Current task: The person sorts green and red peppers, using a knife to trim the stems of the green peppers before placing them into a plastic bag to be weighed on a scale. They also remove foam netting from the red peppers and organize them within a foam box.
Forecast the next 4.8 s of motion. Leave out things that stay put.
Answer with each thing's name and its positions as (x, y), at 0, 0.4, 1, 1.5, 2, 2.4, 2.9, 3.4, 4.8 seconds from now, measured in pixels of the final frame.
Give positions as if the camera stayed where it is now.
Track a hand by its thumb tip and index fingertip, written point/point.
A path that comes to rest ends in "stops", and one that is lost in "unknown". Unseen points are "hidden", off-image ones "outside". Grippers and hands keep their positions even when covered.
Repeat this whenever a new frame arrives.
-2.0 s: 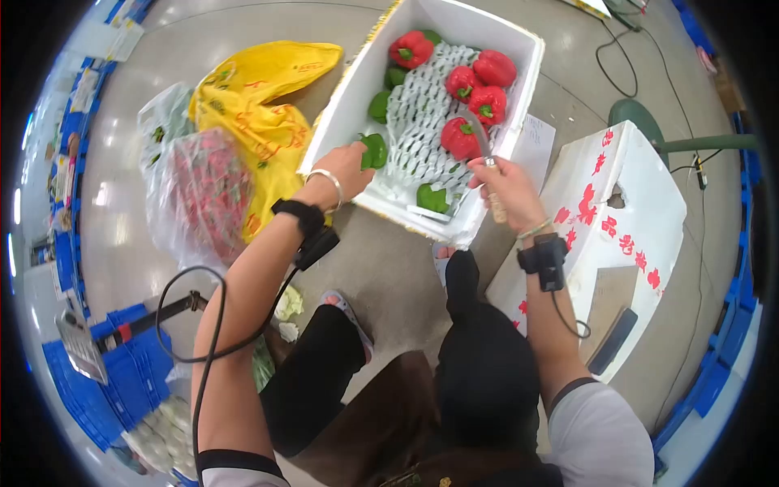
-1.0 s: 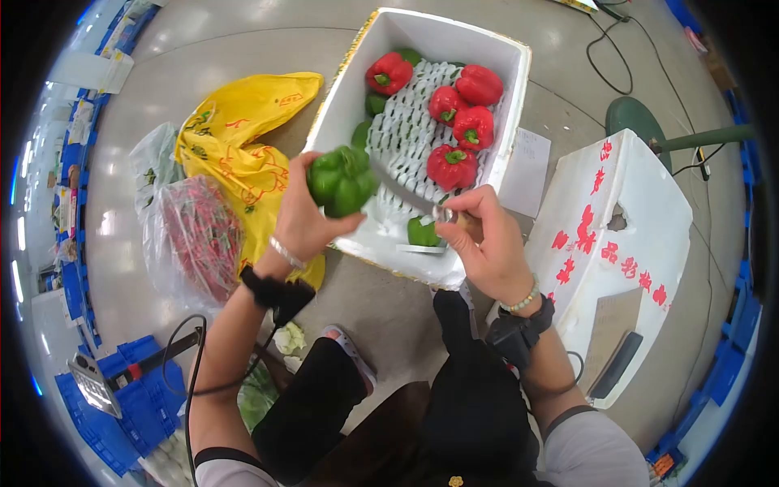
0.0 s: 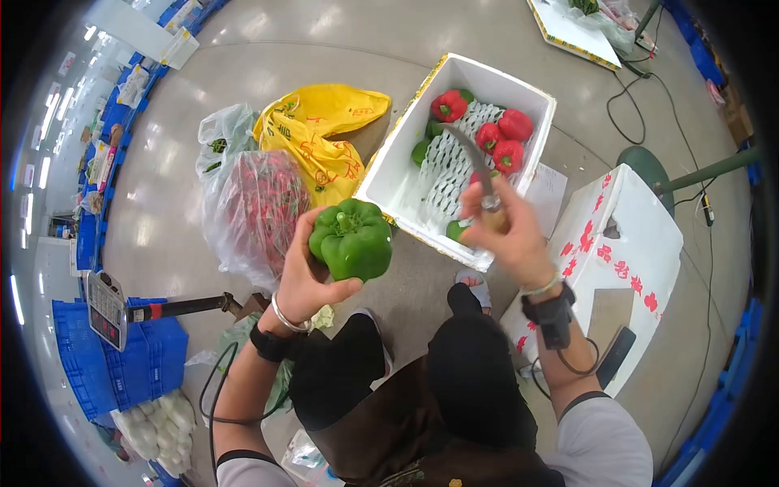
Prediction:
curved knife with wooden handle: (484, 185) (411, 176) (472, 214) (460, 229) (508, 205) (513, 219) (527, 229) (526, 235) (416, 238)
green bell pepper: (352, 241) (304, 258) (217, 416) (255, 381) hidden hidden hidden hidden hidden
left hand: (360, 285)/(338, 209) (249, 262)/(324, 227) (208, 429)/(214, 404) (256, 380)/(251, 386) (264, 386)/(237, 381) (380, 213)/(374, 204) (414, 177)/(418, 181) (422, 189)/(421, 196) (293, 217)/(368, 202)
right hand: (463, 230)/(467, 201) (372, 217)/(386, 219) (469, 247)/(472, 226) (466, 259)/(470, 241) (492, 224)/(499, 225) (500, 231)/(502, 237) (522, 235)/(519, 243) (524, 234)/(523, 239) (442, 249)/(447, 237)

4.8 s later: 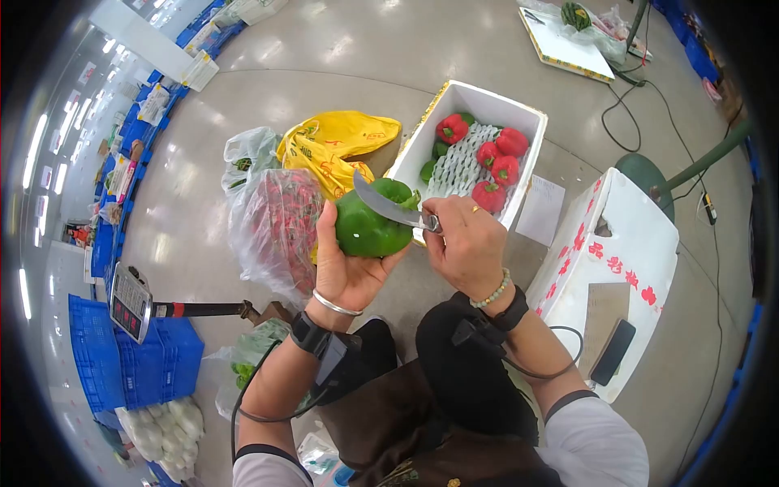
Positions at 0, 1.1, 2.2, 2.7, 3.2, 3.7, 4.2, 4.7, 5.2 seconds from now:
curved knife with wooden handle: (411, 217) (487, 193) (437, 260) (428, 285) (342, 291) (339, 270) (481, 190) (504, 214) (530, 239)
green bell pepper: (374, 219) (382, 260) (380, 288) (350, 295) (231, 388) (249, 393) (248, 369) hidden hidden
left hand: (323, 200)/(377, 195) (377, 296)/(352, 229) (400, 310)/(388, 331) (379, 308)/(306, 304) (236, 403)/(204, 377) (233, 401)/(246, 394) (240, 378)/(250, 383) (324, 254)/(324, 249) (469, 244)/(459, 240)
right hand: (432, 227)/(433, 214) (445, 221)/(443, 215) (403, 292)/(408, 282) (382, 299)/(396, 289) (343, 311)/(348, 291) (349, 297)/(348, 276) (474, 223)/(472, 212) (489, 223)/(495, 234) (514, 247)/(516, 243)

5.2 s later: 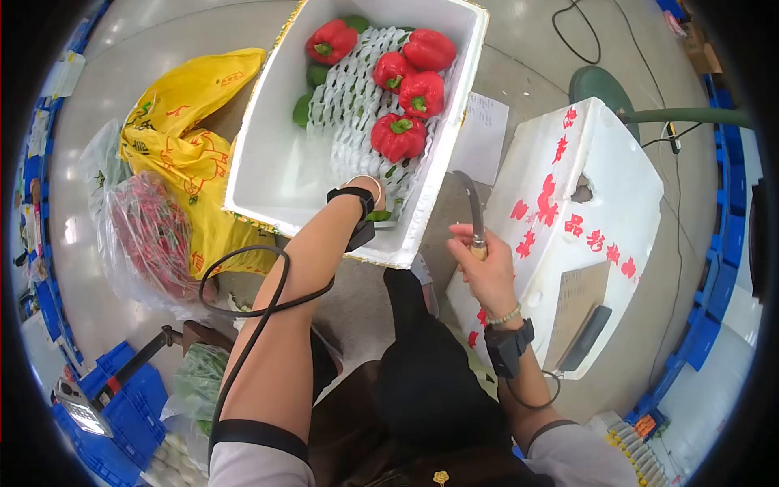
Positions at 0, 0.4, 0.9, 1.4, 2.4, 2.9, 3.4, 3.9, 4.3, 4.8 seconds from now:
curved knife with wooden handle: (477, 226) (493, 224) (481, 232) (451, 377) outside (516, 475) outside outside outside outside
green bell pepper: (379, 214) (384, 211) (361, 187) outside hidden outside hidden outside outside hidden
left hand: (380, 209)/(365, 201) (387, 218)/(367, 195) (352, 211)/(356, 164) (236, 477)/(133, 319) unknown
right hand: (452, 244)/(454, 232) (469, 241)/(468, 233) (463, 245)/(472, 255) (342, 443)/(362, 326) outside/(291, 447) outside/(456, 446) outside outside outside outside

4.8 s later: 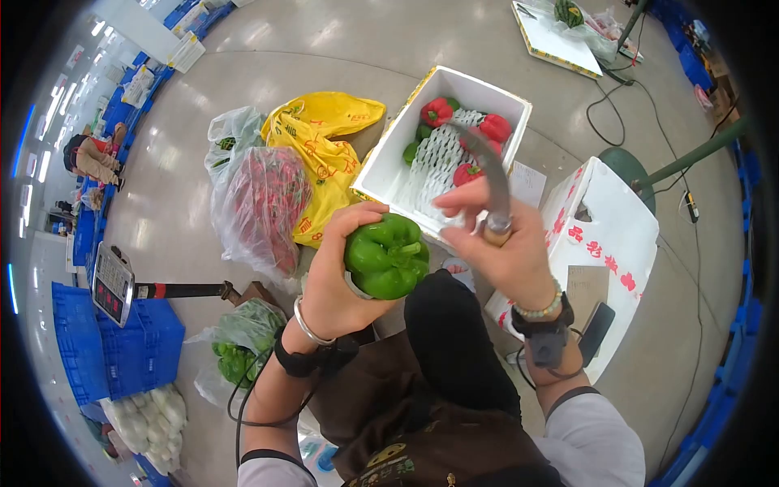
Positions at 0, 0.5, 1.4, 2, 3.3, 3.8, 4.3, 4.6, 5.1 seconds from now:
curved knife with wooden handle: (498, 207) (357, 275) (406, 197) (506, 179) (528, 201) (500, 190) (451, 242) (458, 214) (370, 255)
green bell pepper: (387, 256) (321, 337) (254, 384) hidden hidden hidden hidden hidden hidden
green bell pepper: (411, 152) (411, 152) (411, 152) (411, 152) (424, 158) (429, 148) (440, 269) (437, 345) (182, 372)
left hand: (404, 289)/(378, 213) (329, 347)/(301, 309) (234, 384)/(240, 391) (196, 367)/(208, 375) (424, 169)/(410, 149) (426, 163)/(411, 142) (412, 305)/(423, 217) (395, 383)/(419, 238) (184, 343)/(220, 302)
right hand: (452, 232)/(449, 202) (335, 305)/(323, 296) (402, 232)/(402, 221) (479, 199)/(484, 193) (514, 206)/(508, 207) (488, 202)/(488, 185) (474, 246)/(464, 226) (482, 225)/(482, 206) (351, 296)/(345, 275)

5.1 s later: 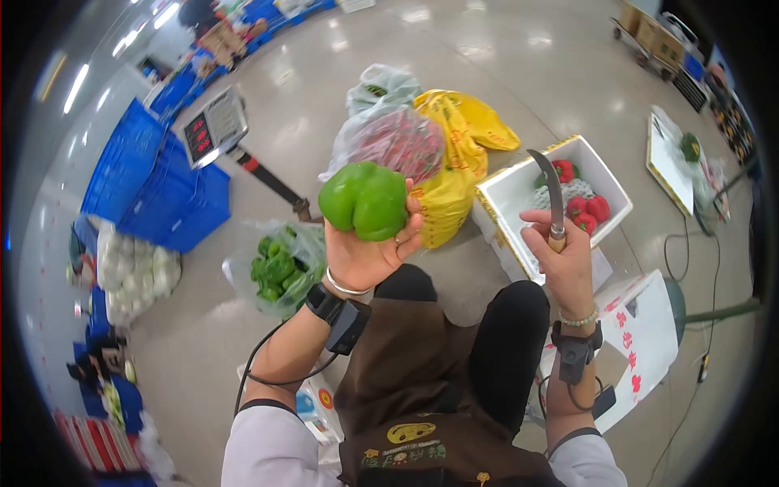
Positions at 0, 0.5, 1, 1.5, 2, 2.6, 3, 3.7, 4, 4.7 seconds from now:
curved knife with wooden handle: (556, 214) (357, 233) (533, 189) (523, 201) (516, 199) (573, 210) (608, 268) (593, 280) (589, 279) (583, 279)
green bell pepper: (364, 201) (261, 272) (236, 271) (244, 286) stops
left hand: (339, 193)/(408, 182) (261, 270)/(293, 245) (249, 265)/(229, 276) (236, 285)/(217, 265) (237, 267)/(221, 253) (310, 220)/(307, 210) (501, 195)/(499, 186) (531, 197)/(522, 196) (541, 178)/(528, 189) (545, 174)/(538, 181)
right hand: (527, 235)/(526, 221) (344, 255)/(348, 247) (511, 211)/(516, 212) (503, 215)/(507, 215) (496, 212)/(503, 212) (554, 232)/(562, 203) (595, 270)/(607, 255) (582, 275)/(582, 272) (579, 276)/(579, 273) (575, 277)/(575, 273)

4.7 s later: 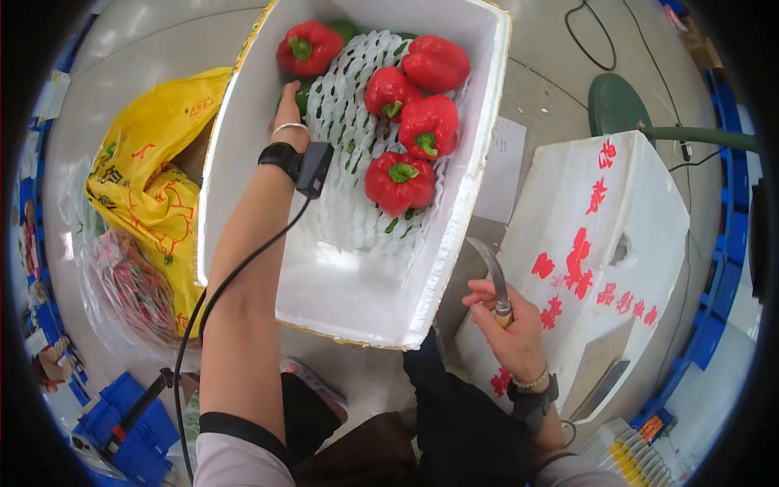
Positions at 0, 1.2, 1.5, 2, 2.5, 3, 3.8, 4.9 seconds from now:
curved knife with wooden handle: (500, 296) hidden hidden hidden hidden hidden outside outside
green bell pepper: (303, 99) hidden hidden hidden hidden hidden outside (191, 467)
clear plastic bag of green peppers: (211, 460) (211, 460) (211, 460) (211, 460) (211, 460) (211, 460) (211, 460) outside

